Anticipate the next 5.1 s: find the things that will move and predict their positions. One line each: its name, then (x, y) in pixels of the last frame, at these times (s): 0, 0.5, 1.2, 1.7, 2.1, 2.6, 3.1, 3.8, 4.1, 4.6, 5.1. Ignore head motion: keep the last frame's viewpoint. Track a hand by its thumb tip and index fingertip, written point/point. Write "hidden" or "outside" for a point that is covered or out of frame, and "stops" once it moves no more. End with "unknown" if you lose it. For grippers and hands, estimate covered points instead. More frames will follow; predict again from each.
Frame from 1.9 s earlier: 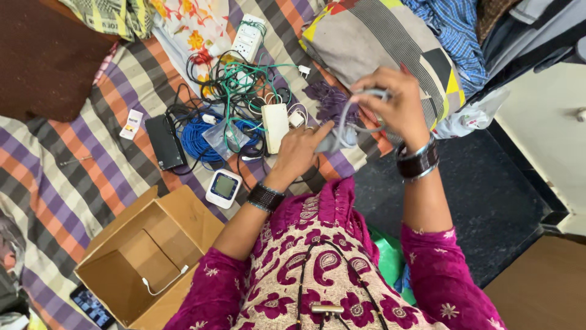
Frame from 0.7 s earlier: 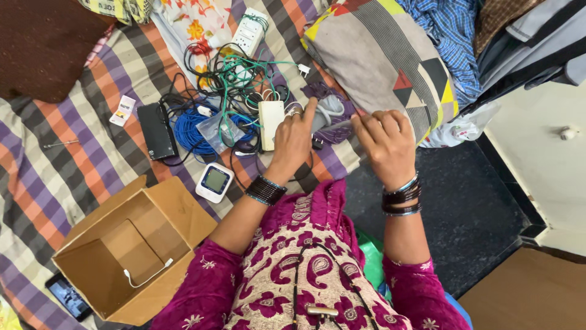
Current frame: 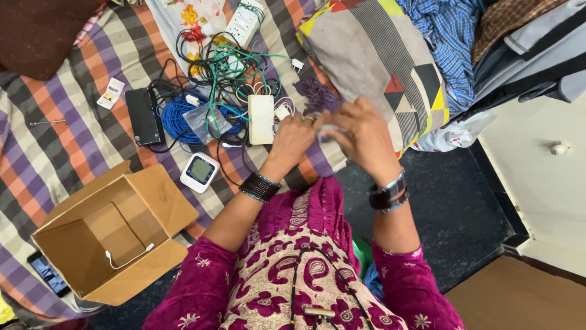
grey blood pressure cuff with tube: (322, 126) (316, 104) (228, 193) (164, 288) (126, 273) (104, 249) (104, 237) (131, 231) (127, 241) (123, 273) hidden
left hand: (306, 132)/(319, 115) (325, 119)/(301, 94) (254, 175)/(228, 183) (188, 262)/(177, 264) (164, 258)/(152, 261) (155, 239)/(137, 251) (149, 233)/(133, 242) (149, 230)/(132, 241) (156, 231)/(135, 240) (198, 198)/(179, 199) (240, 187)/(223, 183)
right hand: (326, 131)/(329, 120) (327, 109)/(317, 103) (276, 191)/(258, 169) (202, 273)/(186, 255) (160, 249)/(155, 244) (116, 234)/(112, 232) (109, 226)/(114, 239) (133, 225)/(135, 231) (141, 219)/(125, 230) (205, 190)/(192, 187) (252, 179)/(237, 170)

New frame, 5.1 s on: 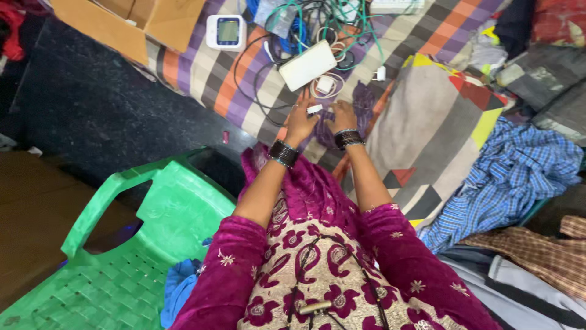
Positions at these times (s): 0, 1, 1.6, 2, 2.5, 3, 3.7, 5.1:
grey geometric-patterned pillow: (428, 138) (481, 125) (464, 149) (470, 172) (577, 106) outside stops
purple striped cloth: (353, 115) (353, 115) (353, 115) (353, 115) (353, 115) (353, 115) (353, 115) (335, 138)
left hand: (320, 114)/(316, 96) (412, 118)/(398, 106) (426, 152)/(400, 143) (430, 157)/(419, 152) (520, 84)/(498, 47) (549, 71)/(554, 27) (337, 133)/(335, 125) (275, 143)/(267, 126)
right hand: (325, 122)/(329, 103) (408, 121)/(427, 100) (485, 166)/(496, 180) (499, 187)/(502, 191) outside (494, 79)/(516, 64) (331, 130)/(337, 115) (321, 122)/(328, 119)

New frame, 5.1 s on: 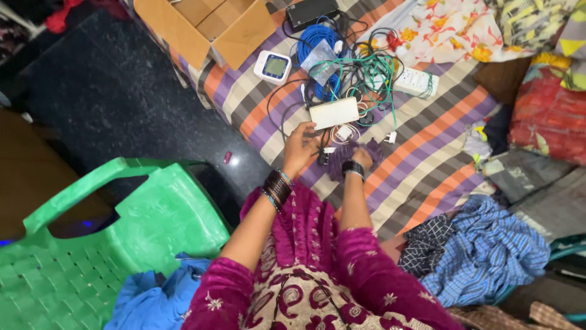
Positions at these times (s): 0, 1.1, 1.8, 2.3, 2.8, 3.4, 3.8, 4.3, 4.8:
purple striped cloth: (352, 158) (284, 77) (270, 81) (257, 85) stops
black power adapter with cord: (311, 12) outside outside outside outside (328, 47) (346, 75) (302, 56) (278, 41)
left hand: (318, 139)/(314, 124) (316, 36)/(308, 20) (312, 52)/(301, 38) (316, 50)/(310, 40) (316, 48)/(312, 43) (326, 67)/(321, 57) (342, 74)/(347, 61) (297, 56)/(307, 50) (263, 34)/(277, 30)
right hand: (358, 132)/(363, 131) (317, 12)/outside (321, 13)/outside (323, 21)/outside (325, 15)/(337, 1) (329, 107)/(349, 84) (350, 131)/(354, 121) (372, 148)/(371, 154) (337, 131)/(338, 132)

